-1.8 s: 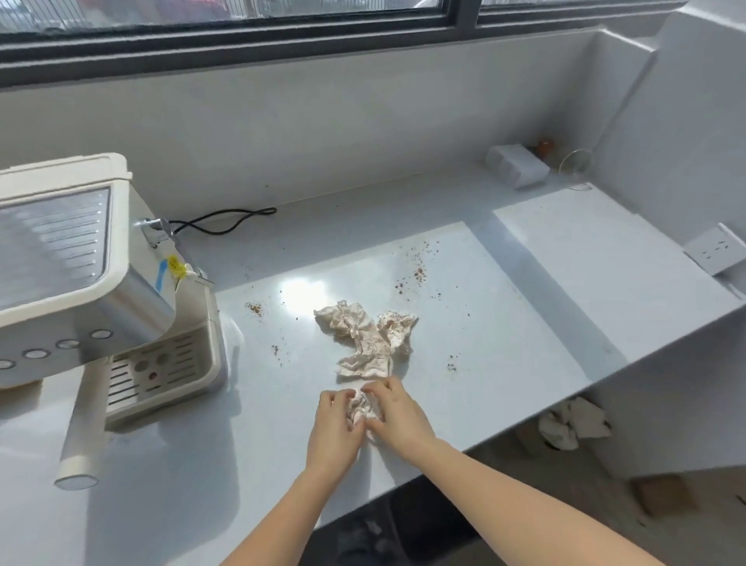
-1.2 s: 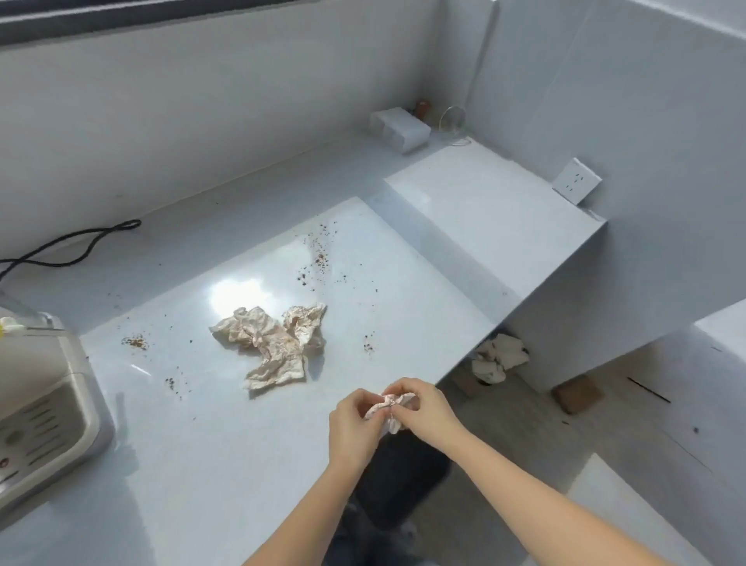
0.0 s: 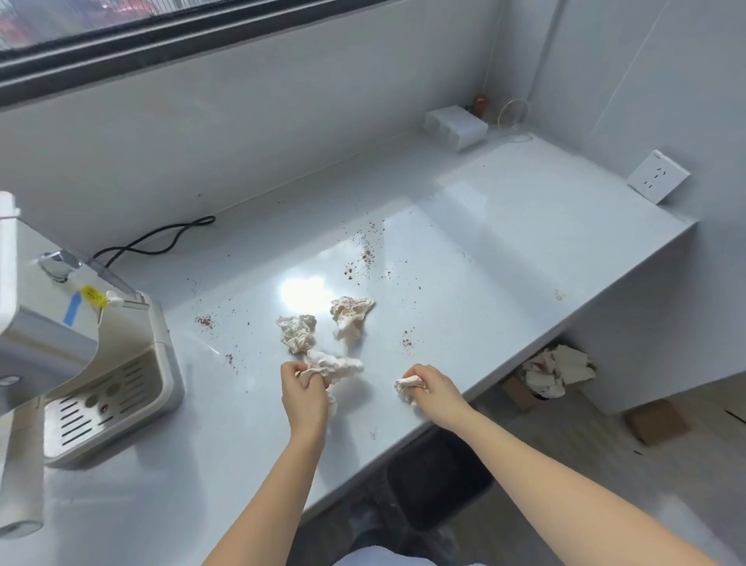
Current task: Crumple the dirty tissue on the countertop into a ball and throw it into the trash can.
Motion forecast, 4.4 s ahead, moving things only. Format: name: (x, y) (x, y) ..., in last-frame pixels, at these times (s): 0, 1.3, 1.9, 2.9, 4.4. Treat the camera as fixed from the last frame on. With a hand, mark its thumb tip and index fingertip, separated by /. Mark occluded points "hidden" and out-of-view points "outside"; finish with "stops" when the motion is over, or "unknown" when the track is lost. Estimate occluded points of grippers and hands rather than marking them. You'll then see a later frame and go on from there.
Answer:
crumpled dirty tissue: (407, 386) (470, 494) hidden hidden hidden
crumpled dirty tissue: (329, 369) (428, 481) hidden hidden hidden
crumpled dirty tissue: (297, 333) (297, 333) (297, 333) (300, 334) (454, 498)
crumpled dirty tissue: (350, 316) (350, 316) (350, 316) (347, 319) (477, 470)
left hand: (311, 379)/(314, 371) (425, 458)/(426, 480) (450, 458)/(438, 460) (305, 342)/(290, 321) (456, 474)/(460, 489)
right hand: (414, 389)/(403, 393) (476, 479)/(469, 493) (473, 459)/(468, 463) (352, 335)/(349, 302) (481, 469)/(473, 460)

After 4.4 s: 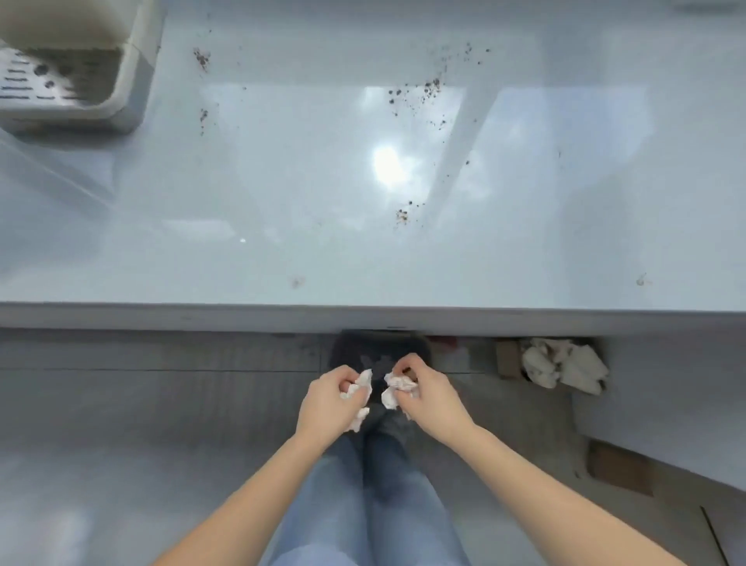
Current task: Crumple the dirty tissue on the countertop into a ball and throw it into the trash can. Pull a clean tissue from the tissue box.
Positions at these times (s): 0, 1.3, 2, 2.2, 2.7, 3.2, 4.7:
left hand: (367, 377)/(362, 391) (347, 403)/(339, 348) outside outside outside outside outside
right hand: (396, 390)/(394, 377) (366, 379)/(361, 337) outside outside outside outside outside

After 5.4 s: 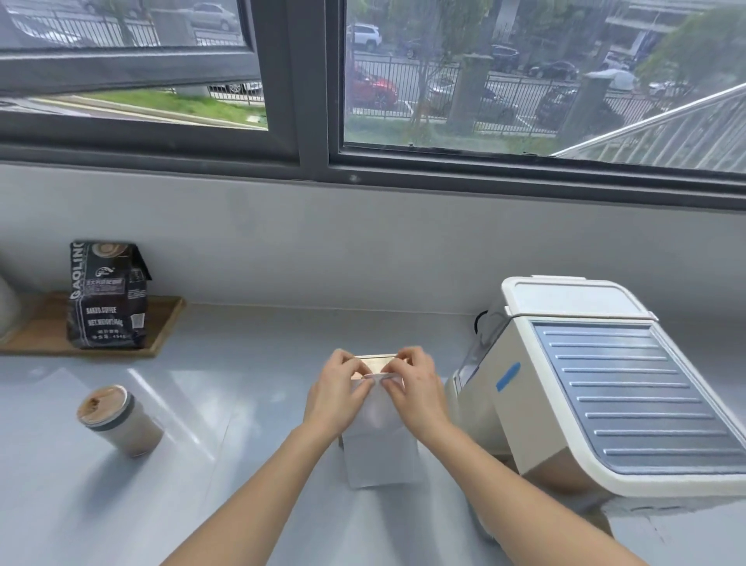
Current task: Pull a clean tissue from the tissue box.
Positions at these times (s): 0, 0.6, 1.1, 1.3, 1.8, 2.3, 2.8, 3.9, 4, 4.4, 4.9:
flat white tissue: (380, 432) (372, 458) (382, 445) (378, 438) (379, 424) (402, 404) (438, 501) outside outside outside outside
left hand: (370, 374)/(367, 375) (376, 400)/(381, 390) (359, 412)/(365, 404) (352, 405)/(354, 409) (366, 401)/(364, 389) (391, 405)/(398, 375) (434, 530)/(421, 469) outside outside outside outside
right hand: (385, 376)/(385, 372) (394, 395)/(399, 389) (393, 399)/(386, 396) (386, 390)/(374, 392) (393, 381)/(374, 385) (424, 370)/(392, 366) (464, 453)/(443, 469) outside outside outside outside

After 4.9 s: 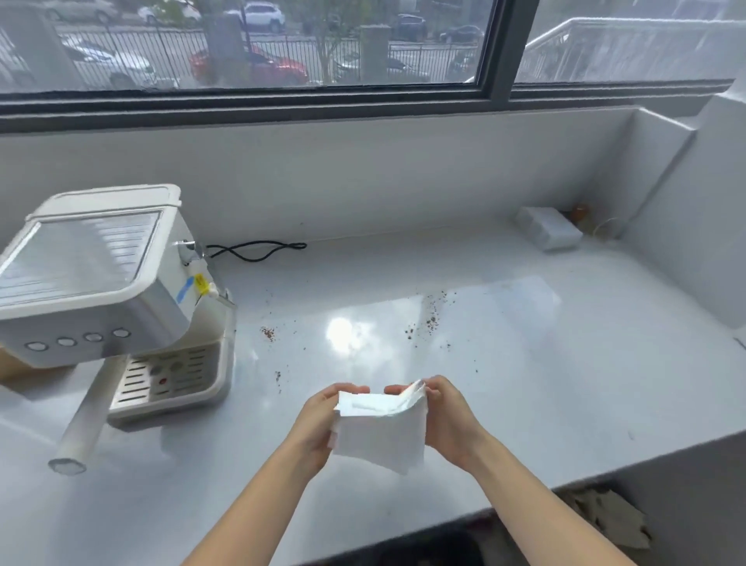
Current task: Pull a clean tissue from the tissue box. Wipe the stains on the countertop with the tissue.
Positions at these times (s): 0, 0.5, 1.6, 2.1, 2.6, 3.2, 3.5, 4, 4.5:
flat white tissue: (380, 426) (471, 454) (554, 409) (520, 390) (447, 388) (500, 404) (418, 421) (524, 378) (443, 313)
left hand: (359, 403)/(363, 397) (483, 440)/(472, 429) (292, 477)/(269, 449) (317, 449)/(296, 426) (327, 439)/(301, 421) (322, 443)/(300, 420) stops
right hand: (414, 381)/(393, 402) (476, 442)/(472, 425) (540, 436)/(546, 399) (515, 378)/(523, 354) (436, 376)/(439, 346) (498, 391)/(502, 364) (412, 407)/(414, 379) (525, 367)/(530, 343) (439, 307)/(433, 287)

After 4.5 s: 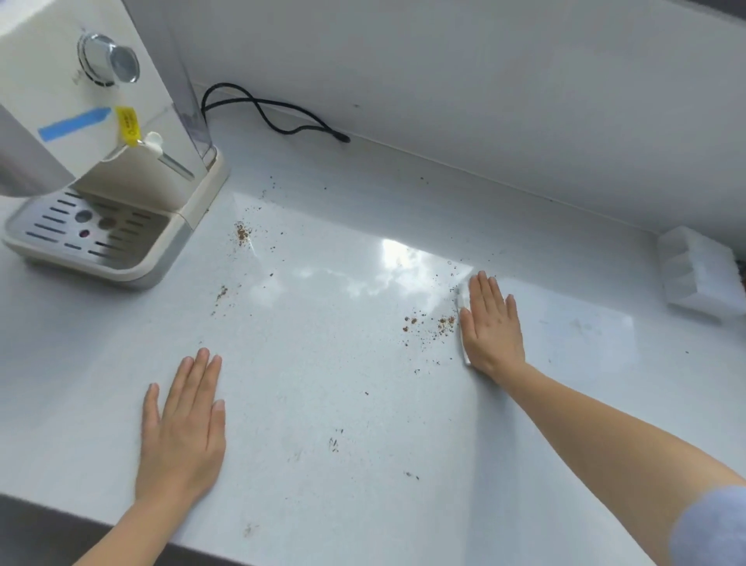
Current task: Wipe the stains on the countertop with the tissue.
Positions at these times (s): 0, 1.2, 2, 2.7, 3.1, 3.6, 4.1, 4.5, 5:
flat white tissue: (469, 317) (492, 393) (379, 375) (476, 447) (441, 453) (418, 449) (398, 441) (398, 482) (421, 522)
right hand: (468, 308)/(477, 277) (502, 388)/(502, 367) (378, 389)/(374, 347) (467, 450)/(486, 412) (430, 459)/(450, 418) (410, 465)/(422, 420) (393, 460)/(405, 413) (381, 493)/(418, 460) (410, 539)/(440, 492)

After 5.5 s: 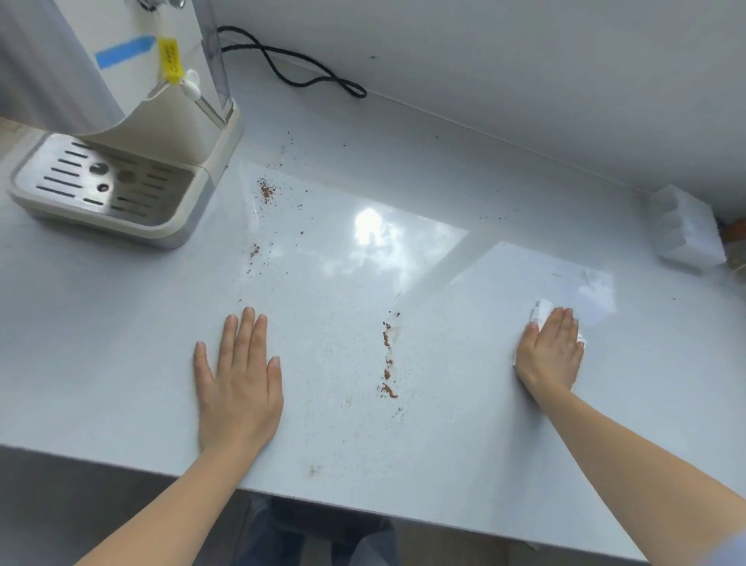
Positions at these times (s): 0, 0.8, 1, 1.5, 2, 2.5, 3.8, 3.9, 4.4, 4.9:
flat white tissue: (548, 327) (383, 268) (370, 319) (377, 365) (430, 268) (325, 173) (277, 348) (288, 338) (265, 319) (201, 352)
left hand: (271, 358)/(254, 317) (270, 355)/(255, 315) (270, 355)/(256, 315) (269, 357)/(254, 315) (270, 356)/(253, 314) (274, 359)/(258, 322) (256, 377)/(262, 330) (289, 375)/(296, 332) (258, 342)/(287, 301) (222, 366)/(230, 324)
right hand: (537, 327)/(562, 313) (391, 281)/(370, 253) (383, 335)/(355, 306) (385, 375)/(359, 344) (436, 271)/(435, 240) (326, 176)/(325, 151) (340, 332)/(311, 291) (410, 339)/(399, 294) (478, 388)/(499, 358) (484, 361)/(498, 329)

